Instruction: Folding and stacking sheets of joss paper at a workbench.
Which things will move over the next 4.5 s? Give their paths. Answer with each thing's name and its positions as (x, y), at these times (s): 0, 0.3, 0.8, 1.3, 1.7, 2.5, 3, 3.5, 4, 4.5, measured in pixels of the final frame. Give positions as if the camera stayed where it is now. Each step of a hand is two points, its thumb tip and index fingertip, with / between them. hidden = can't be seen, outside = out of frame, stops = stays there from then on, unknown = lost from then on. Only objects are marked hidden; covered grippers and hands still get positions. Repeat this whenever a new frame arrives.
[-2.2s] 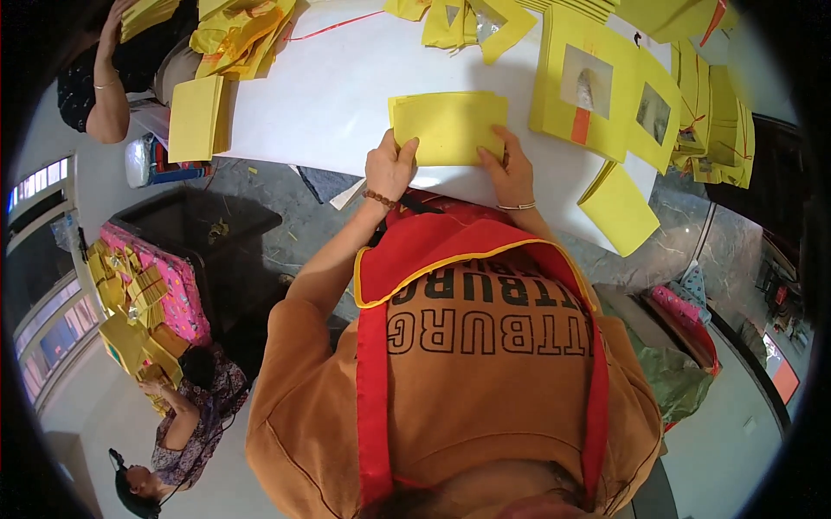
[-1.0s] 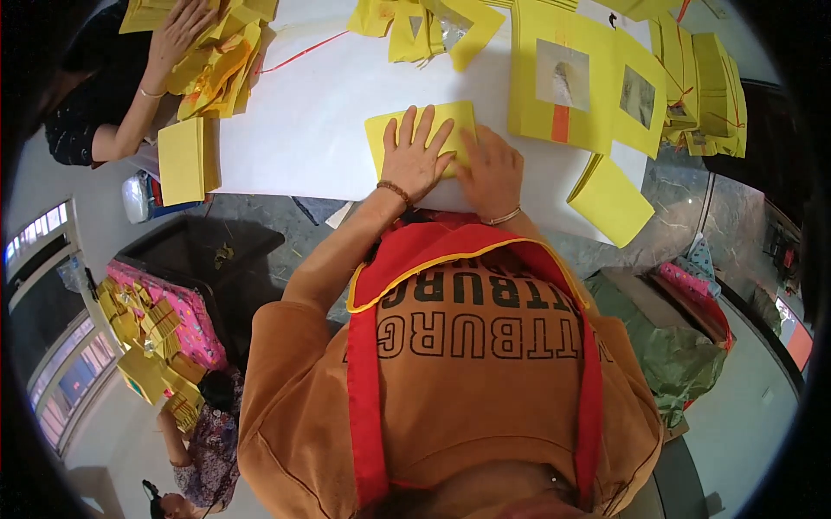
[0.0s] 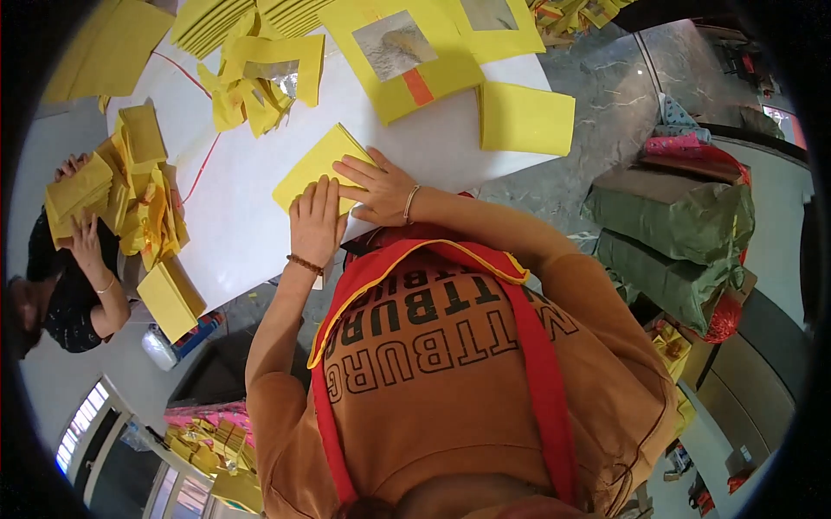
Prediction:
folded stack of yellow joss paper: (325, 173) (325, 172) (518, 146) (520, 116) (514, 119) (518, 115) (519, 115) (493, 128) (492, 139) (407, 156)
folded stack of yellow joss paper: (526, 119) (526, 119) (526, 119) hidden hidden hidden hidden (494, 118) (491, 131) hidden
left hand: (342, 214)/(335, 181) (332, 203)/(330, 171) (475, 163)/(463, 119) (489, 135)/(482, 97) (490, 138)/(469, 95) (500, 121)/(473, 94) (512, 112)/(499, 100) (468, 139)/(461, 106) (455, 142)/(445, 121) (375, 168)/(354, 154)
right hand: (355, 215)/(337, 188) (367, 173)/(363, 148) (551, 165)/(544, 146) (548, 127)/(553, 110) (539, 134)/(550, 111) (540, 133)/(552, 116) (543, 133)/(555, 114) (510, 157)/(511, 132) (511, 145)/(511, 129) (439, 174)/(423, 145)

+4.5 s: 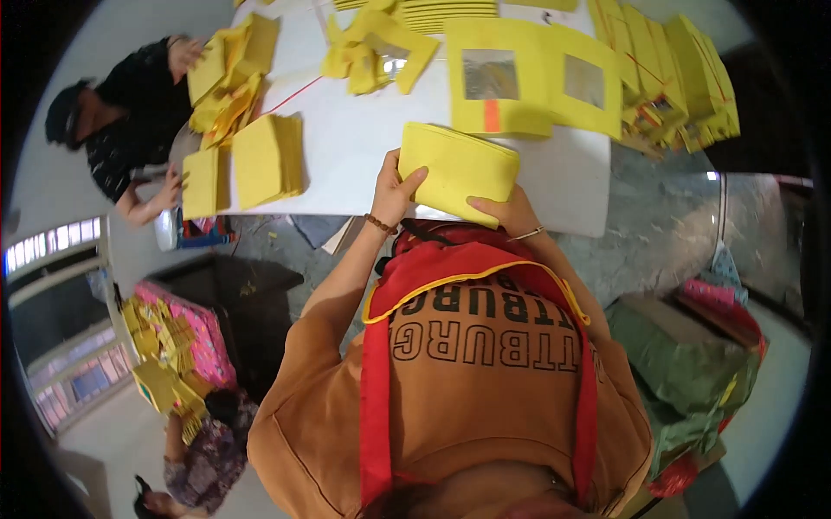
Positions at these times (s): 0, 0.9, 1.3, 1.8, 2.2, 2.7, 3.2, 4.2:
folded stack of yellow joss paper: (457, 171) (354, 139) (326, 122) (227, 82) (266, 32) (367, 32) stops
bunch of crumpled yellow foil paper scraps: (377, 54) (377, 54) (377, 54) (378, 54) (381, 126) (365, 122) (354, 107) (354, 107)
left hand: (425, 168)/(416, 149) (334, 144)/(320, 141) (308, 138)/(306, 126) (208, 117)/(204, 102) (249, 56)/(247, 49) (349, 37)/(345, 33) (350, 42)/(339, 40) (383, 36)/(377, 21)
right hand: (475, 199)/(475, 169) (375, 161)/(371, 140) (367, 145)/(357, 117) (343, 45)/(357, 16) (364, 146)/(373, 113) (342, 143)/(354, 114) (382, 75)/(383, 57) (373, 77)/(374, 57)

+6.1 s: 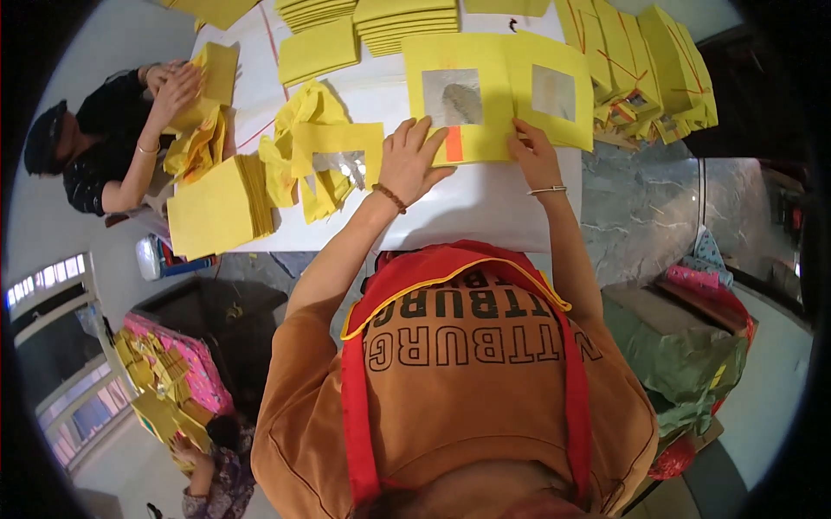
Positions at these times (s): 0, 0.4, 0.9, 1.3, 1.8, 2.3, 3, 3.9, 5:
sheaf of unfolded yellow joss paper: (454, 97) (451, 98) (452, 96) (452, 96) (451, 94) (451, 95) (451, 94) (452, 94) (435, 91)
left hand: (447, 164)/(441, 126) (442, 166)/(443, 135) (439, 144)/(436, 141) (435, 133)/(430, 132) (432, 138)/(427, 135) (428, 141)/(423, 140) (430, 157)/(446, 144) (427, 140)/(423, 136) (386, 115)/(395, 103)
right hand: (511, 139)/(514, 122) (493, 157)/(489, 131) (489, 157)/(484, 139) (488, 154)/(486, 140) (489, 150)/(489, 134) (490, 151)/(495, 119) (493, 134)/(493, 123) (493, 143)/(495, 124) (516, 123)/(502, 103)

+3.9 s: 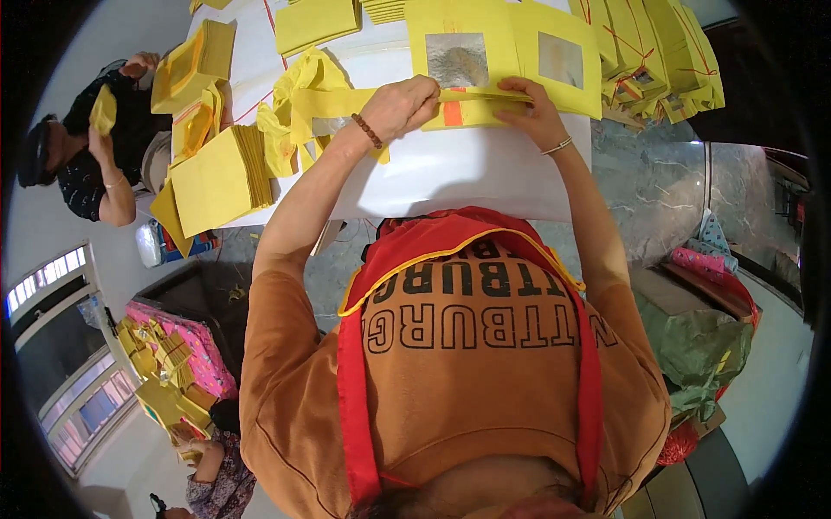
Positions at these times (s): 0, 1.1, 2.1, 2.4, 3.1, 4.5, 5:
sheaf of unfolded yellow joss paper: (458, 57) (442, 50) (504, 111) (498, 100) (493, 101) (471, 103) (470, 103)
left hand: (433, 102)/(429, 98) (392, 71)/(400, 61) (458, 107)/(437, 73) (522, 135)/(509, 99) (505, 138)/(505, 110) (496, 117)/(496, 117) (493, 119)/(493, 116)
right hand: (502, 108)/(503, 89) (526, 85)/(511, 66) (509, 121)/(519, 98) (484, 131)/(490, 100) (554, 100)/(521, 76) (528, 110)/(503, 94) (534, 108)/(506, 90)

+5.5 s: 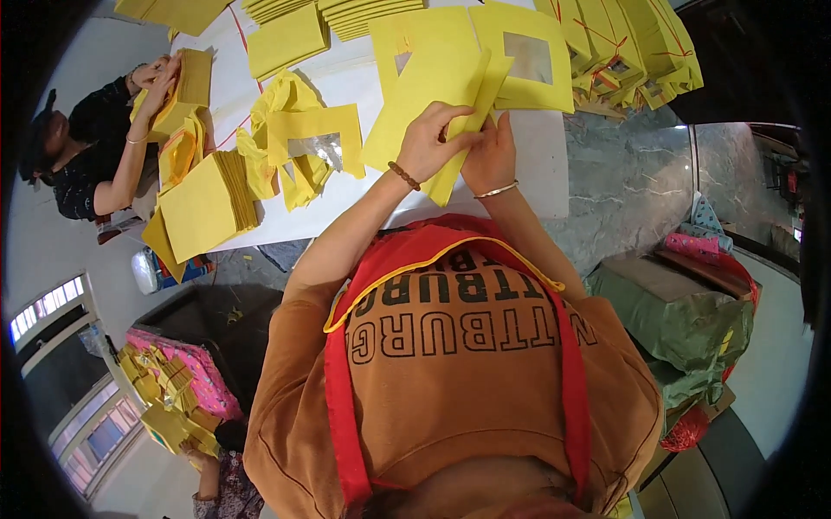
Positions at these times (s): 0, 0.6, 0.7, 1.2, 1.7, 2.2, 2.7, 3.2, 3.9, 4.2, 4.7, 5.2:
sheaf of unfolded yellow joss paper: (438, 112) (441, 114) (441, 114) (440, 114) (441, 115) (439, 115) (441, 114) (442, 114) (452, 129) (432, 142) (447, 134) (427, 107)
yellow joss sheet with silver foil: hidden hidden hidden hidden hidden hidden hidden hidden (425, 92) (449, 25) (524, 52) (540, 60)
left hand: (472, 133)/(469, 112) (457, 128)/(455, 120) (455, 126)/(456, 117) (469, 144)/(468, 116) (467, 144)/(467, 117) (462, 138)/(463, 126) (458, 132)/(462, 118) (471, 145)/(467, 121) (457, 130)/(460, 105) (436, 8)/outside (504, 33)/(500, 8) (525, 31)/(515, 18)

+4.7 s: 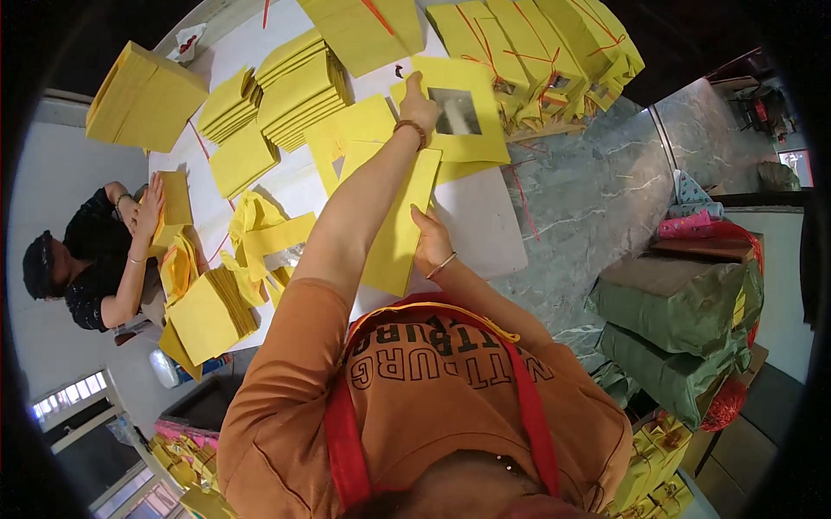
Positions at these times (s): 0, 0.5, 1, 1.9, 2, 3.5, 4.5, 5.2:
sheaf of unfolded yellow joss paper: (396, 221) (375, 198) (379, 179) (381, 188) (383, 187) (380, 207) (376, 209) (374, 209)
yellow joss sheet with silver foil: (453, 113) (469, 115) (432, 129) stops
left hand: (428, 101)/(419, 76) (446, 92)/(435, 81) (319, 245)/(301, 235) (235, 274)/(212, 263) (234, 274)/(211, 262) (412, 223)/(387, 183) (392, 235)/(395, 206) (407, 239)/(397, 205)
right hand: (414, 207)/(404, 196) (410, 219)/(407, 206) (411, 156)/(399, 144) (415, 175)/(427, 138) (415, 175)/(429, 138) (414, 185)/(407, 174) (424, 186)/(403, 187) (431, 178)/(404, 179)

